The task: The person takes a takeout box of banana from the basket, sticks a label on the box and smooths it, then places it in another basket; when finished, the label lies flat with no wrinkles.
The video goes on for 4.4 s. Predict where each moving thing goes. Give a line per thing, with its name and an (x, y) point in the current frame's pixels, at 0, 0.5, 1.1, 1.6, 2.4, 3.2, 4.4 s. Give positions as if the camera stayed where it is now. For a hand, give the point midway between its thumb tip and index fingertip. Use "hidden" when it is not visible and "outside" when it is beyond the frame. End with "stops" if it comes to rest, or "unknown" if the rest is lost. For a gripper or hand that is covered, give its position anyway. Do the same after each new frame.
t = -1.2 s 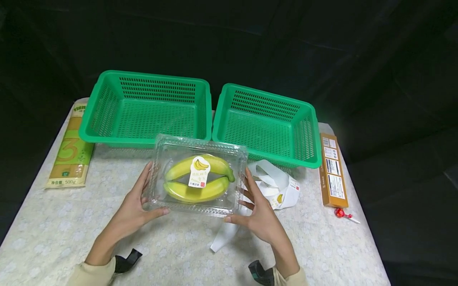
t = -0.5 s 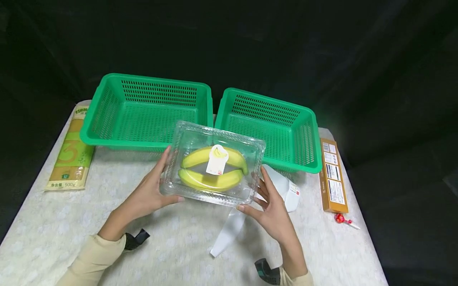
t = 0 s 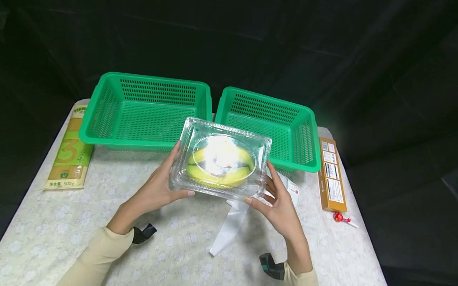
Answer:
clear plastic box of bananas with label: (221, 160) (230, 156) (239, 153) (242, 150) (244, 149) (250, 139) (255, 129)
left hand: (197, 166) (208, 163) (218, 158) (221, 155) (224, 153) (233, 139) (238, 127)
right hand: (265, 178) (271, 174) (280, 171) (281, 168) (283, 167) (288, 158) (293, 136)

